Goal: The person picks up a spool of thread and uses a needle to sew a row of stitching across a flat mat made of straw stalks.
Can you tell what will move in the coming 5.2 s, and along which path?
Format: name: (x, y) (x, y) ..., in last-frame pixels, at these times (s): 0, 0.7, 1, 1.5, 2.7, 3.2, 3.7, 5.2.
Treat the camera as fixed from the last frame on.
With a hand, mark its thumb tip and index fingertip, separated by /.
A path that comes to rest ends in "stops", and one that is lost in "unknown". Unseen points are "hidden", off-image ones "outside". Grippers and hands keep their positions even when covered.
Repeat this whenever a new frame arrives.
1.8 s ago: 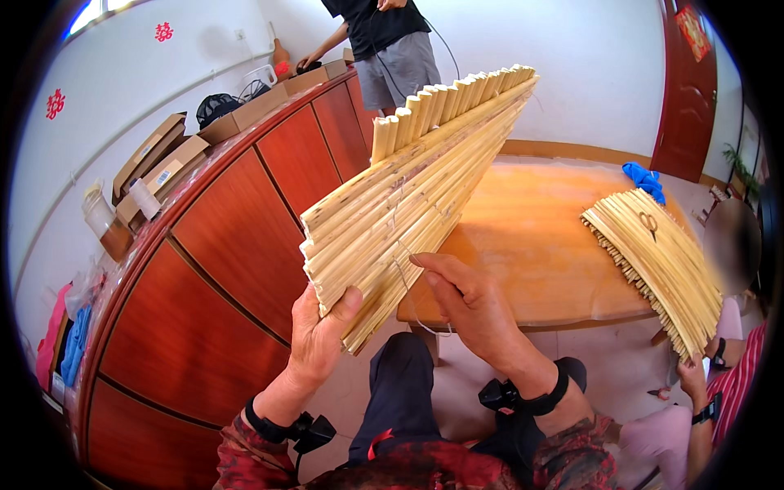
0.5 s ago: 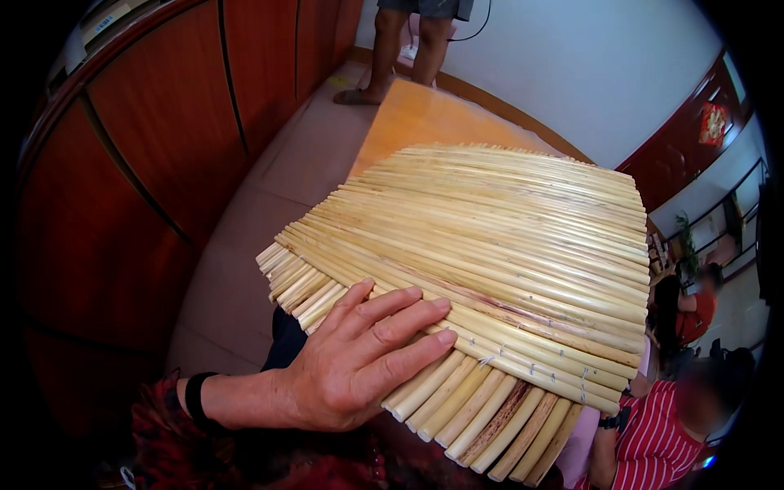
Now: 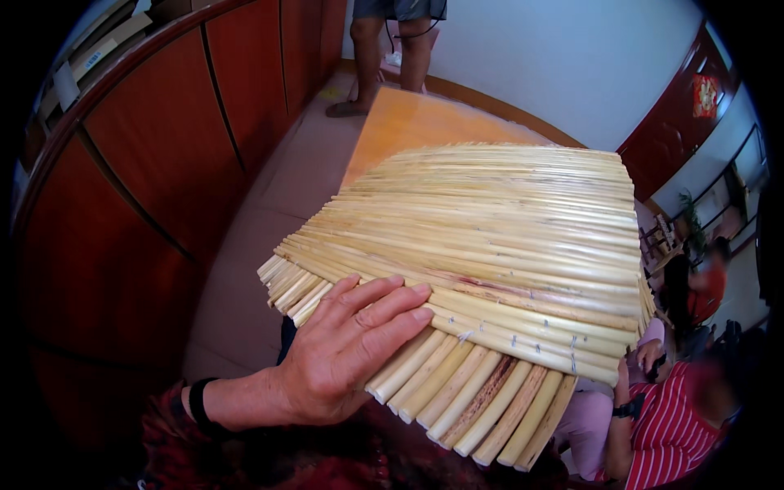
straw stalk mat: (472, 263) (416, 100) (407, 89) (394, 80) (387, 74) (415, 119) (500, 264) (479, 296)
metal sewing needle: hidden (374, 198) (367, 196) (364, 190) (359, 182) hidden hidden hidden
left hand: (394, 358)/(416, 310) (305, 219)/(314, 178) (283, 217)/(283, 155) (273, 215)/(264, 145) (267, 210)/(262, 142) (304, 267)/(303, 210) (401, 368)/(430, 317) (407, 401)/(426, 365)
right hand: (448, 324)/(458, 301) (407, 242)/(394, 205) (398, 231)/(385, 196) (404, 224)/(389, 187) (403, 216)/(387, 182) (429, 257)/(416, 228) (466, 333)/(459, 315) (498, 361)/(490, 348)

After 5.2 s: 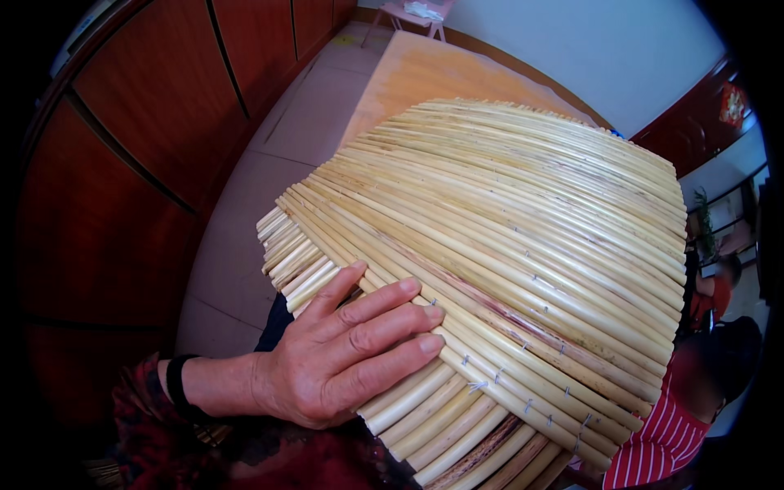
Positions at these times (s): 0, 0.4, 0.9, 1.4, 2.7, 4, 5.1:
straw stalk mat: (490, 263) (491, 264) (489, 269) (495, 259) (502, 270) stops
left hand: (399, 374)/(423, 339) (398, 374)/(419, 336) (399, 375)/(418, 333) (398, 373)/(417, 328) (412, 381)/(438, 313) (412, 378)/(431, 317) (410, 363)/(441, 315)
right hand: (499, 331)/(492, 317) (507, 333)/(499, 319) (519, 334)/(511, 322) (539, 336)/(532, 323) (607, 354)/(604, 344) (608, 355)/(609, 346) (611, 356)/(613, 347)

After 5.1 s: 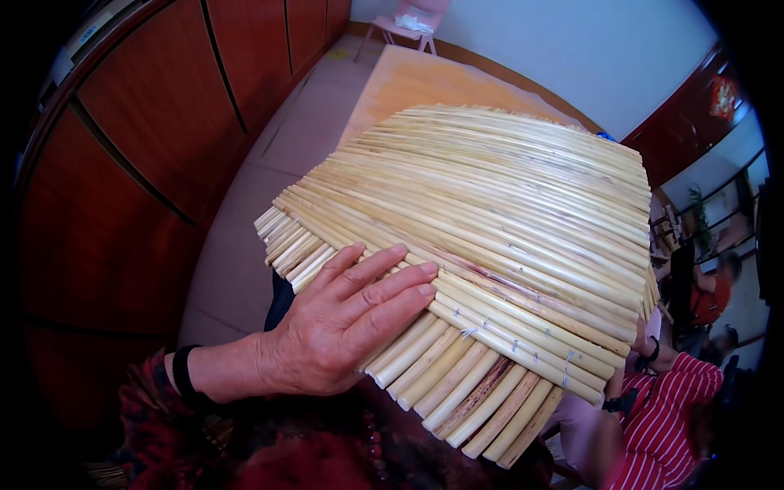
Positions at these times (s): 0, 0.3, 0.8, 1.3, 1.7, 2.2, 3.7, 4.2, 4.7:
straw stalk mat: (475, 245) (470, 244) (463, 244) (452, 242) (453, 242) (429, 244) (384, 240) stops
left hand: (390, 338)/(417, 289) (389, 333)/(426, 289) (388, 330)/(428, 288) (380, 321)/(407, 281) (383, 321)/(410, 282) (371, 318)/(394, 296) (364, 321)/(387, 303) (361, 321)/(388, 299) (387, 300)/(390, 290)
right hand: (610, 353)/(612, 343) (611, 354)/(613, 345) (608, 352)/(610, 342) (607, 351)/(610, 342) (604, 347)/(607, 337) (489, 336)/(480, 326) (417, 294)/(412, 295) (438, 271)/(432, 273) (426, 289)/(422, 289)

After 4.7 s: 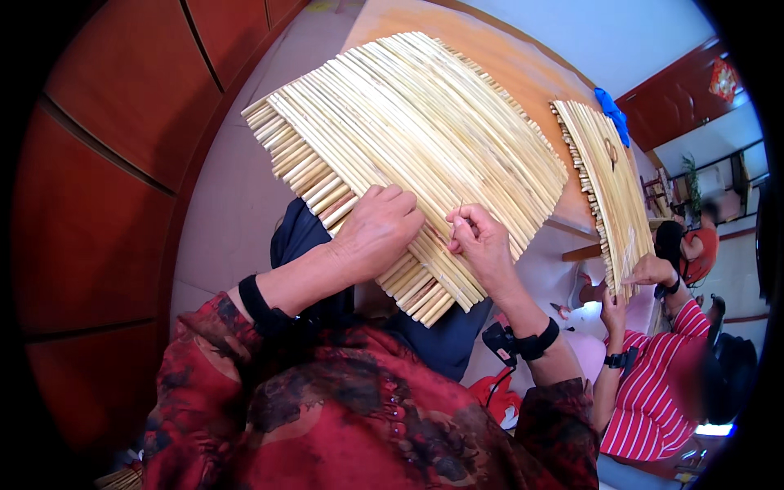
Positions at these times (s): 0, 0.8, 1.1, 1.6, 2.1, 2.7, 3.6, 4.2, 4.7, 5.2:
metal sewing needle: (461, 207) (451, 214) (454, 213) (463, 218) (472, 222) (531, 233) (466, 221) (416, 213) (413, 210) (472, 195)
left hand: (410, 235)/(415, 223) (384, 215)/(387, 203) (402, 231)/(411, 222) (403, 219)/(399, 212) (370, 248)/(371, 244) (375, 296)/(407, 276) (380, 260)/(406, 239) (380, 269)/(408, 247) (392, 266)/(421, 237) (389, 260)/(418, 237)
right hand: (455, 221)/(449, 221) (449, 222)/(446, 220) (451, 224)/(446, 222) (432, 225)/(431, 221) (471, 232)/(465, 231) (528, 239)/(522, 236) (448, 249)/(450, 242) (423, 223)/(426, 221) (417, 217)/(418, 217) (472, 190)/(470, 191)

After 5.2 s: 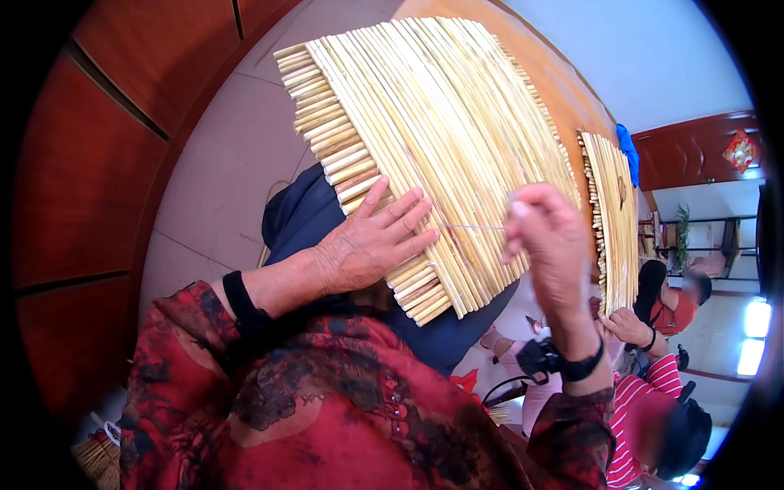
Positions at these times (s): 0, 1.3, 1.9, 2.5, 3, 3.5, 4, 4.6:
straw stalk mat: (429, 153) (528, 64) (490, 16) (547, 66) (552, 93) (514, 233) (424, 217) (448, 206)
metal sewing needle: (508, 208) hidden (557, 291) (557, 291) (557, 291) hidden hidden hidden
left hand: (396, 251)/(432, 233) (425, 230)/(438, 140) (397, 184)/(409, 76) (456, 248)/(475, 139) (466, 243)/(475, 155) (424, 283)/(476, 275) (363, 284)/(392, 277) (355, 276)/(379, 269)
right hand: (511, 204)/(507, 203) (518, 196)/(521, 193) (475, 155)/(479, 142) (495, 222)/(475, 206) (525, 260)/(500, 263) (565, 277)/(563, 259) (450, 292)/(451, 282) (394, 272)/(405, 260)

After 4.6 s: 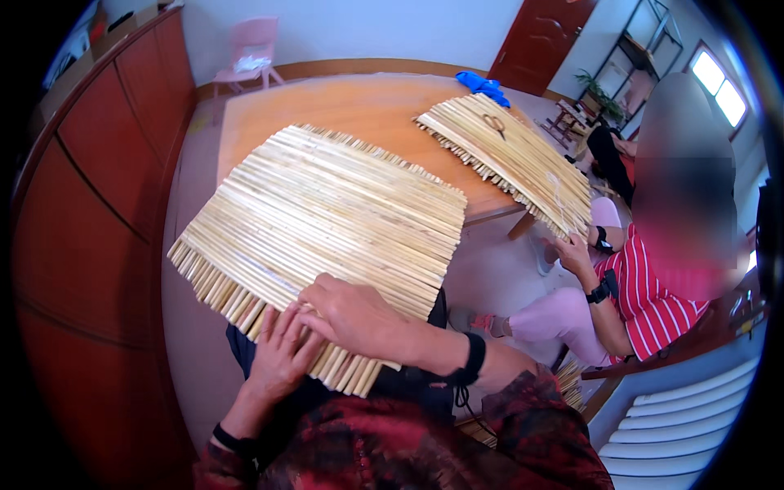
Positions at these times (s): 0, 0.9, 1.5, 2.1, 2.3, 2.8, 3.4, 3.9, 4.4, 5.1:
straw stalk mat: (325, 239) (315, 179) (302, 214) (284, 212) (275, 211) (266, 213) (262, 239) (262, 239) (271, 239) (279, 239)
small straw sliver: hidden hidden hidden hidden hidden (375, 127) (263, 227) (251, 319) (273, 315) (303, 310)
left hand: (307, 350)/(319, 330) (236, 282)/(230, 248) (250, 311)/(258, 296) (268, 340)/(281, 326) (270, 346)/(284, 334) (269, 340)/(282, 330) (230, 340)/(224, 318) (236, 328)/(237, 327) (284, 342)/(278, 333) (299, 323)/(292, 316)
right hand: (308, 315)/(313, 300) (416, 213)/(408, 202) (425, 198)/(424, 189) (406, 140)/(409, 142) (382, 133)/(386, 131) (380, 130)/(382, 133) (265, 229)/(268, 230) (267, 316)/(271, 314) (279, 283)/(285, 277) (258, 271)/(252, 275)

